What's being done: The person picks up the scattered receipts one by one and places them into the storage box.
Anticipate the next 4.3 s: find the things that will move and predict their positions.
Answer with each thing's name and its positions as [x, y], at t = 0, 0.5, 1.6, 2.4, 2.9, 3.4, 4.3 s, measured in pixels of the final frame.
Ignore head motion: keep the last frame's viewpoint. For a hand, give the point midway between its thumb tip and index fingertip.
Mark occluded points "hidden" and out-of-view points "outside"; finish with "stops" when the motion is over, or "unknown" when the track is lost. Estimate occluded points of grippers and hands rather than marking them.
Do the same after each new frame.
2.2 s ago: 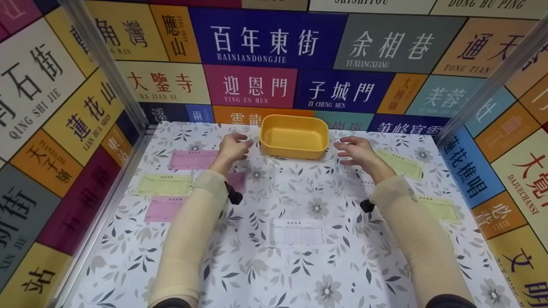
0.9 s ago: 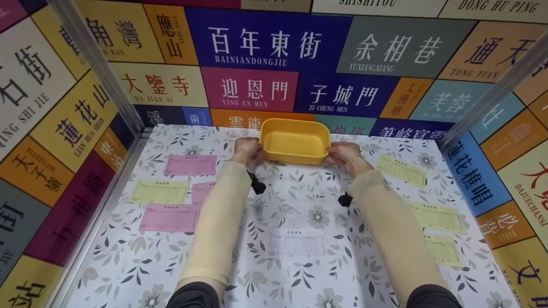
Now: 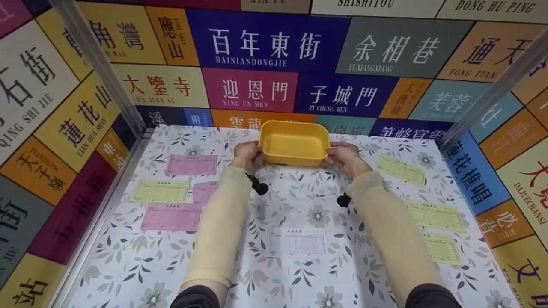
yellow plastic storage box: [294, 143] [293, 147] [293, 163] [293, 172] [294, 175] stops
left hand: [267, 142] [266, 147] [263, 164] stops
right hand: [333, 144] [333, 147] [332, 164] [334, 172] [336, 175] [346, 177] [390, 180]

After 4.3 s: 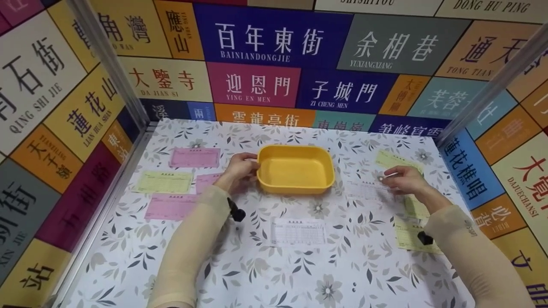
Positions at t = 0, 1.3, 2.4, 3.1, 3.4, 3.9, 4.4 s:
white paper receipt: [368, 192] [368, 192] [372, 196] [371, 188] [371, 181] [366, 166] [353, 155]
right hand: [388, 174] [396, 182] [396, 182] [397, 177] [396, 172] [395, 159] [383, 149]

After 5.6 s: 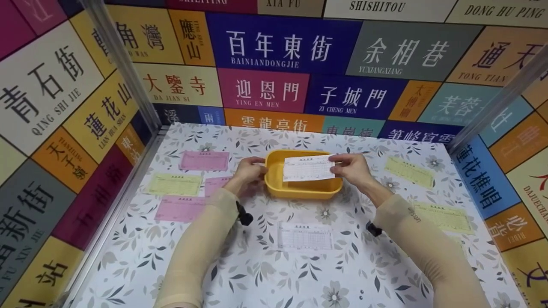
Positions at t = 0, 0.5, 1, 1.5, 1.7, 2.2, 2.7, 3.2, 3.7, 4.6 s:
white paper receipt: [308, 168] [300, 172] stops
right hand: [335, 160] [325, 164] [323, 165] [327, 161] [330, 160] [346, 158] [372, 160] [398, 159] [420, 171] [452, 195]

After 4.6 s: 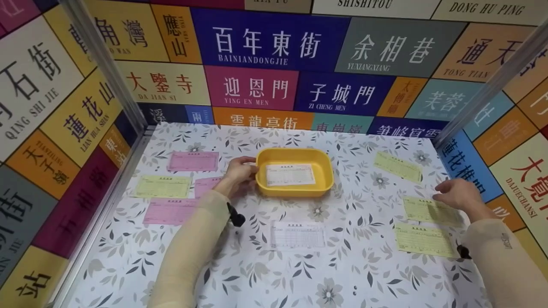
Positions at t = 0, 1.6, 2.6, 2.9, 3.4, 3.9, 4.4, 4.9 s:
yellow paper receipt: [431, 211] [431, 211] [429, 209] [430, 209] [429, 203] [424, 192] [413, 178] [392, 170]

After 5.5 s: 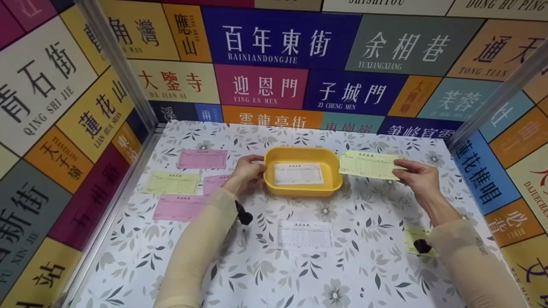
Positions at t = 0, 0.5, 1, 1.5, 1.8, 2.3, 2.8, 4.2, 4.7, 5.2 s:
yellow paper receipt: [369, 165] [344, 163] [318, 163] [301, 166] [298, 168] [298, 170] [296, 178] stops
right hand: [399, 161] [374, 157] [347, 157] [329, 157] [324, 158] [323, 160] [330, 158] [395, 155] [419, 158] [431, 162]

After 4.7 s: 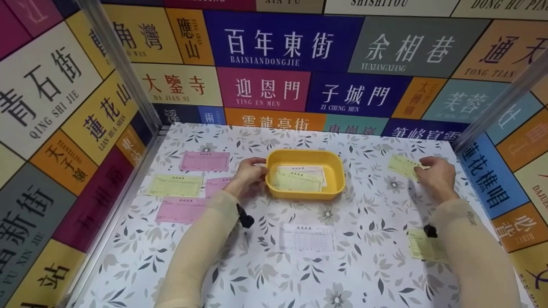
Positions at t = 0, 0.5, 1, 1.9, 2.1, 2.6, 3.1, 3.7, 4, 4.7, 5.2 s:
right hand: [423, 161] [436, 165] [440, 173] [441, 172] [442, 172] [441, 174] [442, 175] [440, 176] [437, 178] stops

